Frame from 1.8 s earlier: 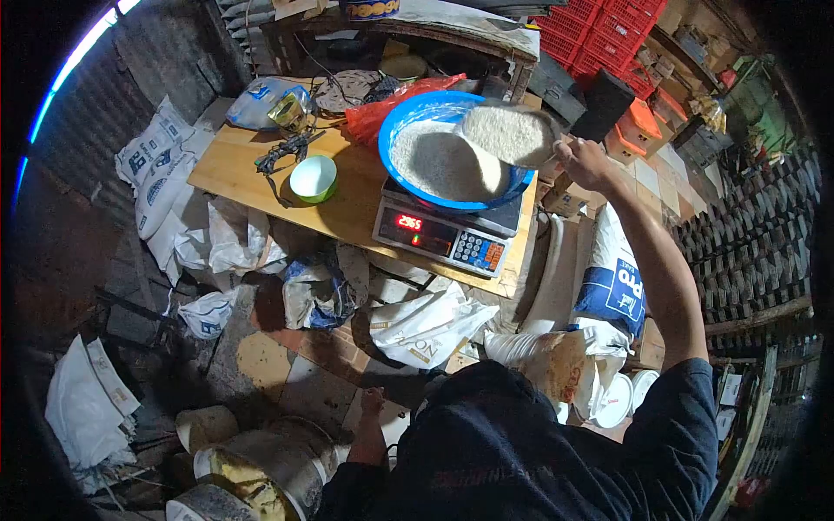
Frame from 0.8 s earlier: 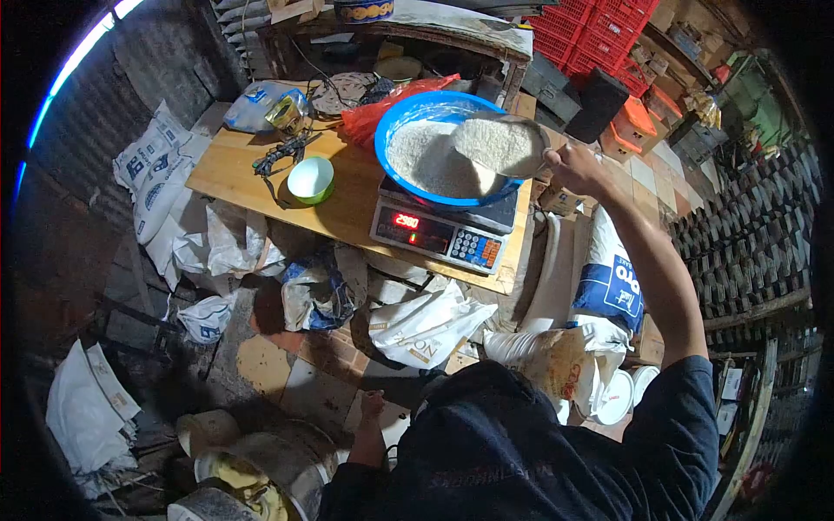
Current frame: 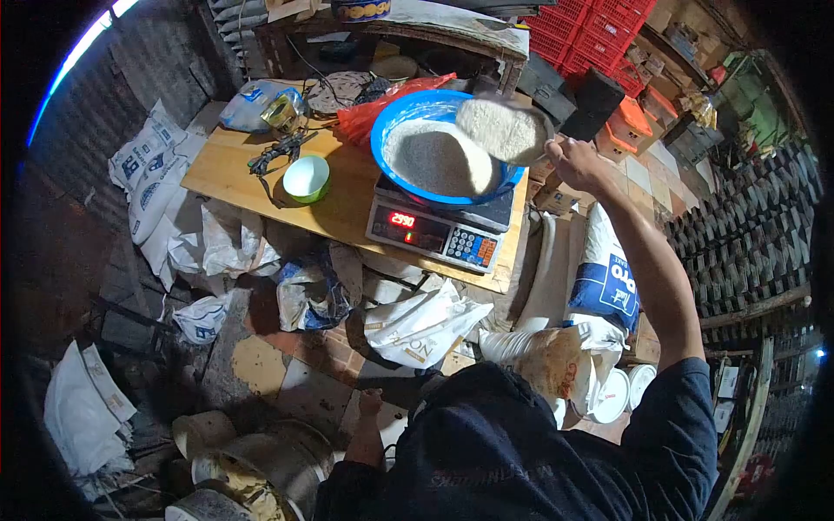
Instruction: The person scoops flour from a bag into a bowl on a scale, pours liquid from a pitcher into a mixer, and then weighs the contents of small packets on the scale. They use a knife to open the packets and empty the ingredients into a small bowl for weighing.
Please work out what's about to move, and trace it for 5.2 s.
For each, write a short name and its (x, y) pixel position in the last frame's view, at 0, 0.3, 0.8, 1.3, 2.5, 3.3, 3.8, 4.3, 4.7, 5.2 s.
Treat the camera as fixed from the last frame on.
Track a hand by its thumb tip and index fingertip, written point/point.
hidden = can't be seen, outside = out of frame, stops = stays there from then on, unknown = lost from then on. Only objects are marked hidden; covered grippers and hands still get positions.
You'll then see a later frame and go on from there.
metal flour scoop: (506, 132) (502, 135) (503, 139) (506, 142) (599, 372) hidden hidden hidden hidden hidden
large blue basin: (446, 147) (446, 147) (446, 147) (446, 147) (446, 147) (446, 147) (446, 147) (447, 148) (404, 145) (210, 158)
left hand: (377, 388)/(377, 390) (376, 387)/(375, 390) (380, 386)/(380, 391) (377, 391)/(376, 394) (449, 359)/(447, 358) (309, 421)/(306, 418) (282, 327)/(275, 317) (388, 144)/(381, 137) (333, 154)/(335, 141) (172, 178)/(173, 166)
right hand: (548, 143)/(561, 160) (547, 141)/(556, 160) (544, 148)/(556, 167) (552, 160)/(552, 182) (609, 380)/(602, 386) (474, 354)/(475, 348) (509, 299)/(512, 296) (509, 166)/(525, 158) (482, 157)/(487, 132) (245, 147)/(249, 130)

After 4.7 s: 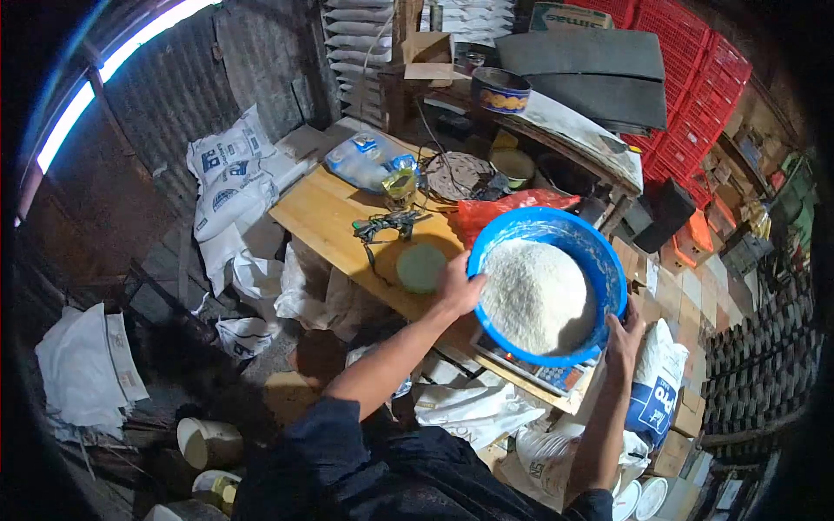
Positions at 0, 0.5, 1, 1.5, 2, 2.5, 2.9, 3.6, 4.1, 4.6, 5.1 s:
large blue basin: (546, 287) (326, 215) (322, 196) (323, 196) (323, 196) (323, 196) (323, 196) (323, 196) hidden hidden hidden
small green bowl: (421, 268) (421, 268) (421, 268) (424, 267) (569, 292) (571, 292) (571, 292) (571, 292) hidden hidden hidden
left hand: (479, 276)/(481, 260) (275, 218)/(278, 205) (282, 200)/(280, 192) (288, 317)/(282, 313) (310, 328)/(305, 323) (326, 386)/(325, 386) (339, 359)/(339, 358) (374, 357)/(371, 359) (453, 438)/(446, 436) (451, 487)/(449, 482) (470, 479)/(469, 473)
right hand: (609, 317)/(617, 292) (374, 225)/(380, 205) (357, 204)/(364, 192) (416, 291)/(417, 287) (558, 315)/(557, 313) (512, 397)/(526, 386) (520, 406)/(537, 398) (453, 485)/(460, 489) outside unknown

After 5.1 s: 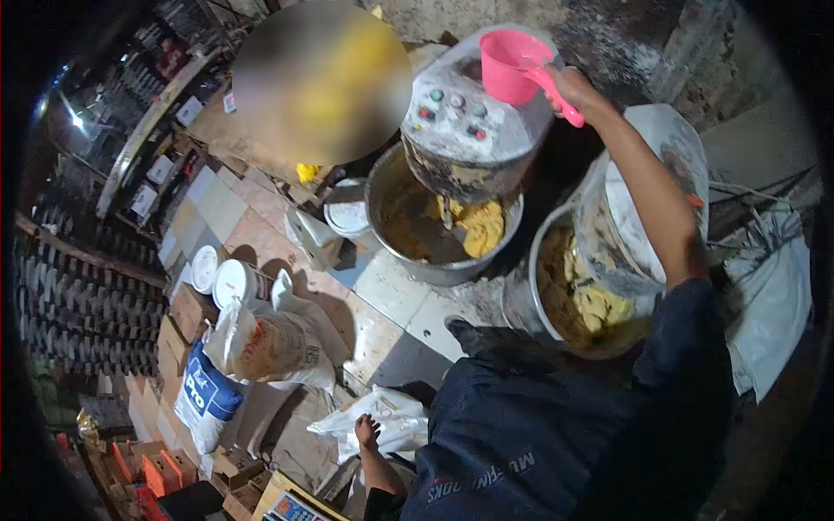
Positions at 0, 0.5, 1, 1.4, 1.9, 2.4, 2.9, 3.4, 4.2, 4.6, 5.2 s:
pink plastic pitcher: (517, 68) (574, 269) (597, 319) (592, 322) (582, 323) (578, 323) (575, 324) (571, 326) stops
left hand: (365, 414)/(368, 413) (387, 408)/(388, 407) (451, 351)/(442, 345) (446, 360)/(437, 356) (442, 368)/(434, 363) (444, 368)/(434, 364) (447, 368)/(437, 364) (447, 364)/(440, 361) (455, 367)/(444, 363) stops
right hand: (543, 62)/(543, 86) (620, 294)/(601, 322) (620, 349)/(618, 339) (619, 337)/(607, 354) (609, 336)/(599, 353) stops

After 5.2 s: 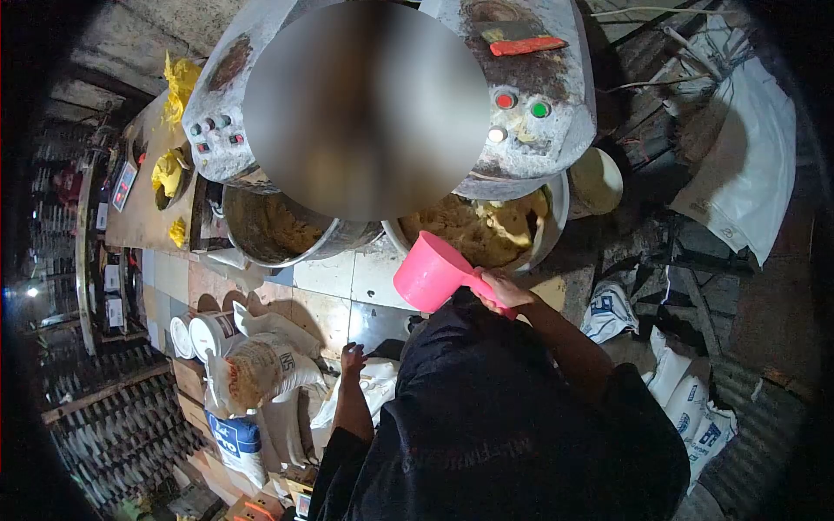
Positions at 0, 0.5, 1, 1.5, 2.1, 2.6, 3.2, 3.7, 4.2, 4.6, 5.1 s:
pink plastic pitcher: (434, 272) (433, 270) (430, 264) (432, 250) (336, 179) (200, 56) (212, 53) (138, 154) hidden hidden hidden
left hand: (358, 342)/(356, 342) (359, 345)/(353, 342) (355, 345)/(351, 342) (356, 338)/(350, 336) (328, 345)/(328, 344) (303, 378)/(307, 379) (364, 410)/(369, 413) (420, 444)/(424, 444) (474, 485)/(479, 486) (476, 520)/outside (530, 460)/(532, 459)
right hand: (479, 270)/(476, 291) (479, 269)/(477, 293) (476, 266)/(476, 290) (477, 252)/(477, 278) (357, 170)/(363, 198) (203, 36)/(216, 51) (212, 28)/(237, 33) (118, 235)/(105, 221) (260, 478)/(248, 483) outside outside

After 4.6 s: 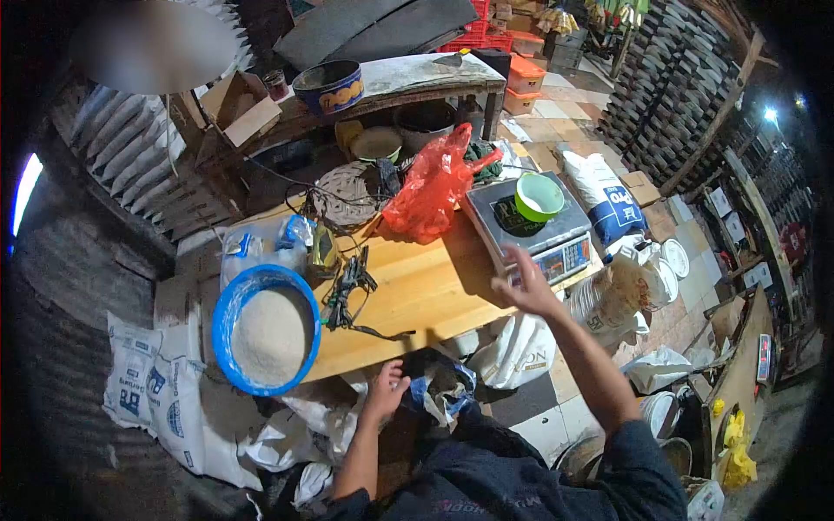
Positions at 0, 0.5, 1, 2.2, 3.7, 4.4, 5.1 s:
red plastic bag: (431, 188) (425, 198) (430, 207) (428, 195) (428, 195) (428, 195) (408, 212)
striped cloth: (482, 162) (482, 162) (482, 162) (470, 164) (442, 174) (459, 166) (459, 166)
left hand: (408, 379)/(399, 364) (372, 441)/(366, 436) (393, 401)/(385, 396) (452, 128)/(456, 135) (444, 133)/(455, 129) (400, 150)/(384, 143) (365, 335)/(352, 324)
right hand: (496, 283)/(506, 247) (422, 184)/(426, 169) (401, 164)/(407, 159) (460, 147)/(457, 146) (462, 125)/(455, 121) (490, 166)/(487, 168) (394, 249)/(401, 210)

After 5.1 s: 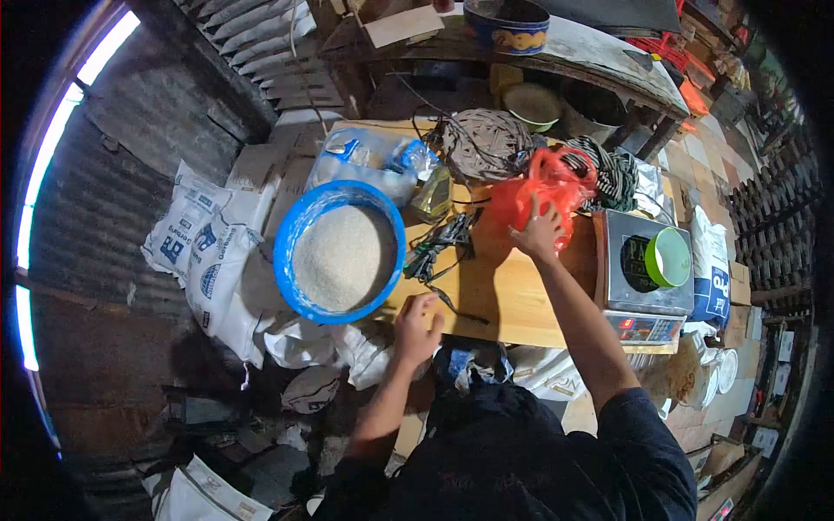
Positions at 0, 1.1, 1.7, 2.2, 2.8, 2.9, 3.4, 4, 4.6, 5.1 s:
black cable bundle: (440, 247) (489, 109) (517, 98) (526, 105) hidden hidden hidden hidden hidden hidden
green-handled knife: hidden (431, 240) (431, 240) (436, 236) (512, 295) (540, 323) (580, 378) (611, 314) (633, 316) (599, 302)
small blue packet: hidden hidden hidden hidden hidden hidden (372, 139) (559, 337) (571, 340) (546, 338)
left hand: (441, 313)/(433, 295) (399, 329)/(389, 317) (363, 376)/(357, 380) (365, 167)/(362, 163) (375, 151)/(369, 148) (368, 152)/(367, 146) (371, 141)/(372, 137) (567, 330)/(564, 333) (583, 312)/(570, 317) (541, 329)/(537, 329)
right hand: (510, 230)/(537, 194) (522, 113)/(500, 82) (530, 102)/(532, 96) (413, 266)/(414, 245) (505, 317)/(521, 297) (532, 343)/(544, 333) (568, 376)/(571, 371) (584, 324)/(588, 316) (612, 323)/(604, 327) (576, 325)/(576, 326)

